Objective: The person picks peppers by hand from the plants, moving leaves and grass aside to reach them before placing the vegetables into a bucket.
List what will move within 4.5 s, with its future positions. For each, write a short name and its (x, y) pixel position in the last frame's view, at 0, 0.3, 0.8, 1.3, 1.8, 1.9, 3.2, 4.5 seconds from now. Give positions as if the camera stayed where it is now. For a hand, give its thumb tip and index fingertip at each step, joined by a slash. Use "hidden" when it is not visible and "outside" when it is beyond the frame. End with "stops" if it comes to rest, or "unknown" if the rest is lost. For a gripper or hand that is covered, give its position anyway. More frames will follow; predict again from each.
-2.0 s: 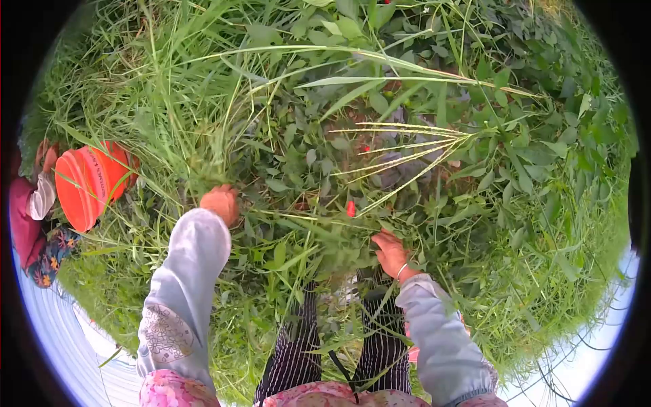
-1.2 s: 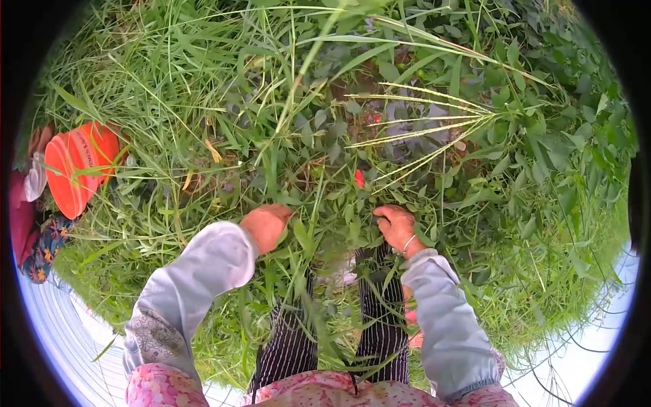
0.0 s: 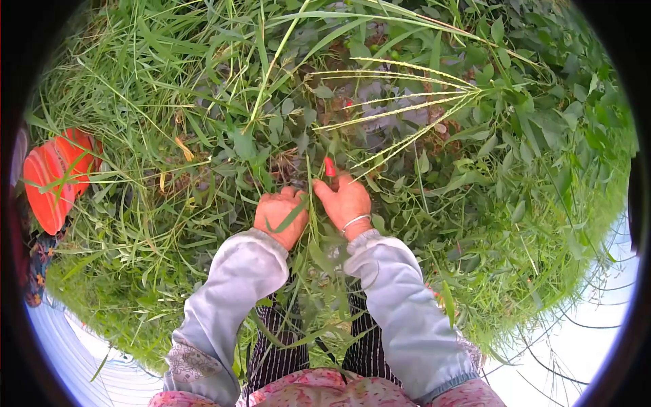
green pepper: hidden (347, 194) (355, 204) (365, 214) (374, 225) (350, 206) hidden hidden
clump of tall grass: (163, 117) (163, 117) (163, 117) (163, 117) (163, 117) (163, 117) (163, 117) (137, 121)
pepper branch with a red pepper: (330, 167) (356, 172) (363, 171) (366, 175) (385, 159) (386, 157) (374, 172) hidden
left hand: (293, 209)/(294, 200) (283, 217)/(295, 196) (356, 215)/(361, 196) (373, 219)/(372, 202) (374, 233)/(384, 221) (356, 214)/(363, 204) (332, 175)/(338, 157) (170, 176)/(168, 167)
right hand: (318, 183)/(334, 185) (352, 178)/(346, 180) (365, 178)/(357, 182) (370, 183)/(363, 184) (389, 164)/(381, 171) (389, 161)/(381, 168) (372, 179)/(366, 180) (283, 118)/(313, 83)

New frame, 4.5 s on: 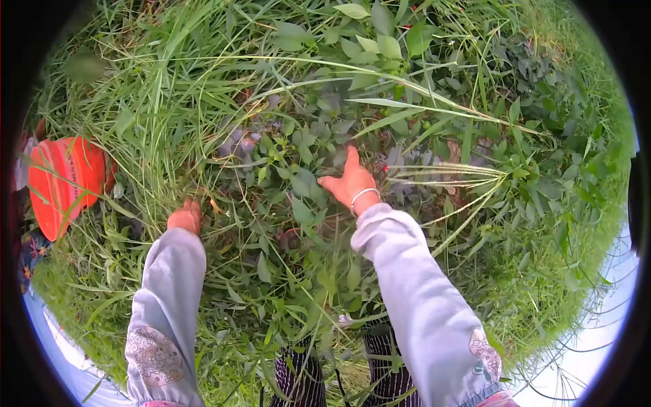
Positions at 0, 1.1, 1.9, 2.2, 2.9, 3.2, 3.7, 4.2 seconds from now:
red pepper: hidden (317, 229) (317, 234) (317, 236) (312, 239) (330, 226) hidden hidden
clump of tall grass: (168, 153) (189, 158) stops
left hand: (194, 217)/(192, 207) (292, 235)/(300, 226) (292, 300)/(299, 288) (281, 265)/(284, 252) (323, 270)/(321, 261) (309, 243)/(318, 223) (320, 253)/(322, 237) (314, 281)/(318, 272)
right hand: (326, 181)/(353, 148) (340, 249)/(330, 240) (342, 248)/(336, 249) (339, 258)/(335, 250) (335, 252)/(337, 247) (343, 253)/(342, 244) (343, 253)/(346, 246) (340, 257)/(337, 251)

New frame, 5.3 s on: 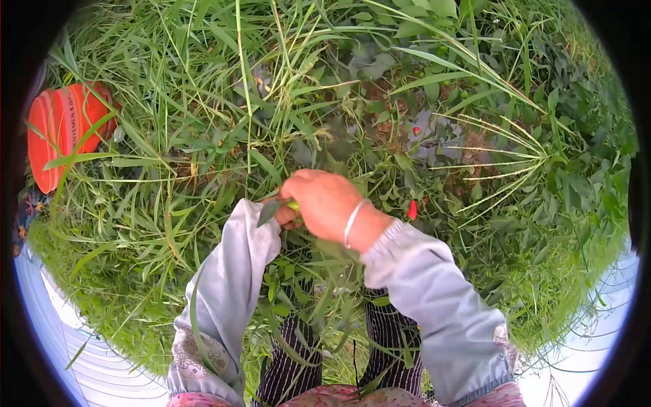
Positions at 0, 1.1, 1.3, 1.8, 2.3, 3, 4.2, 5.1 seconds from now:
green pepper: (293, 206) (331, 184) (351, 194) (390, 248) hidden hidden hidden hidden
left hand: (313, 212)/(308, 200) (298, 229)/(298, 215) (289, 225)/(289, 212) (344, 232)/(353, 192) (399, 240)/(403, 227) (435, 228)/(437, 218) (351, 205)/(349, 186) (402, 202)/(388, 176)
right hand: (315, 209)/(305, 197) (355, 169)/(349, 166) (357, 170)/(349, 169) (392, 226)/(380, 214) (398, 279)/(396, 262) (414, 241)/(437, 184) (377, 182)/(358, 181) (392, 188)/(367, 170)

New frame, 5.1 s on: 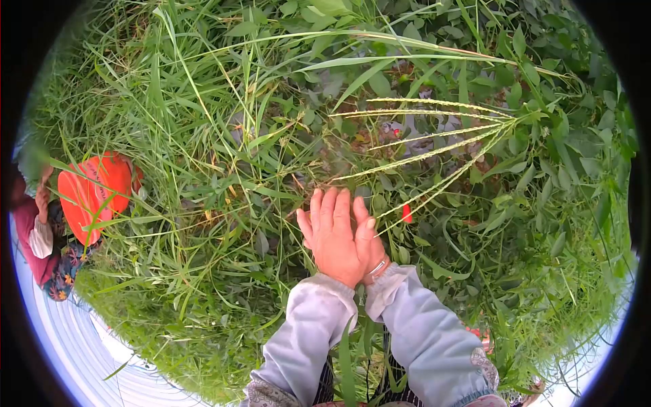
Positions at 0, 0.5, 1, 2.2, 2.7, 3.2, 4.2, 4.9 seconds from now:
handful of red and green peppers: hidden hidden (366, 210) (356, 237) stops
clump of tall grass: (193, 137) (193, 137) (193, 137) (186, 122) (165, 143) (158, 136) (192, 155) (192, 155)
left hand: (365, 217)/(344, 194) (368, 221)/(351, 191) (369, 221)/(349, 188) (220, 184)/(218, 175) (180, 208)/(184, 196) (180, 178)/(186, 163) (263, 166)/(260, 155) (269, 180)/(267, 174)
right hand: (359, 204)/(328, 193) (371, 201)/(339, 195) (361, 208)/(347, 205) (367, 230)/(348, 220) (371, 228)/(354, 217) (367, 227)/(351, 216) stops

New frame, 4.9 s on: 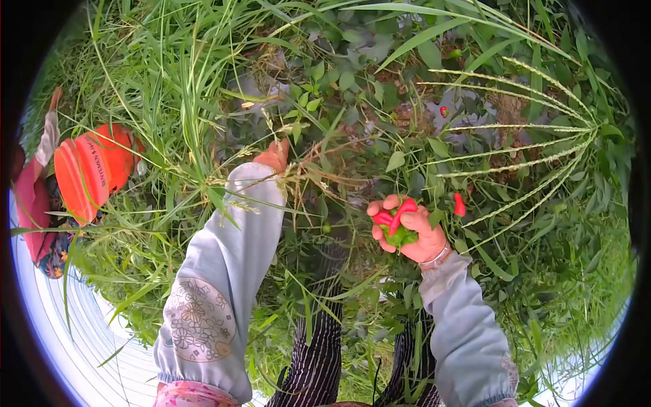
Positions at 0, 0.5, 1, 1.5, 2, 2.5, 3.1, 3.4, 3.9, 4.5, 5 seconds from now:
handful of red and green peppers: (396, 224) (390, 227) (354, 236) (339, 230) (349, 234) (357, 235) (352, 237) (352, 237) (350, 236) (355, 236) (363, 234)
left hand: (285, 153)/(283, 146) (283, 177)/(279, 166) (306, 230)/(303, 221) (332, 264)/(321, 231) (276, 221)/(282, 219) (327, 241)/(323, 226) (311, 222)/(309, 222) (313, 227)/(309, 225) (305, 231)/(302, 215) (265, 202)/(269, 195) (275, 209)/(285, 202)
right hand: (407, 217)/(387, 203) (390, 218)/(371, 211) (342, 226)/(331, 220) (325, 217)/(321, 221) (333, 222)/(333, 224) (341, 222)/(339, 225) (337, 228)/(335, 230) (337, 227)/(335, 229) (337, 228)/(334, 229) (340, 225)/(338, 229) (348, 225)/(342, 226)

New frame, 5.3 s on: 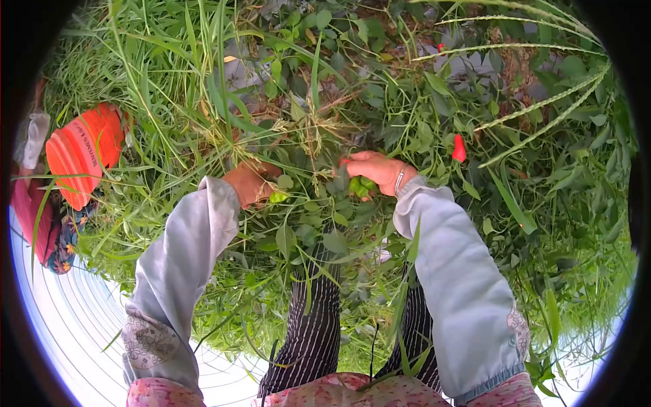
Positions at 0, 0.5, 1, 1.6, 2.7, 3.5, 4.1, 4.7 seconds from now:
left hand: (276, 187)/(283, 175) (307, 177)/(306, 170) (287, 170)/(299, 154) (312, 183)/(308, 174) (254, 167)/(268, 163) (282, 60)/(272, 66) (272, 127)/(286, 118) (324, 219)/(329, 202)
right hand: (342, 173)/(336, 174) (341, 171)/(339, 175) (337, 176)/(331, 176) (337, 175)/(335, 178) (338, 172)/(334, 179) (336, 174)/(327, 174) (350, 161)/(331, 153) (349, 171)/(333, 163)

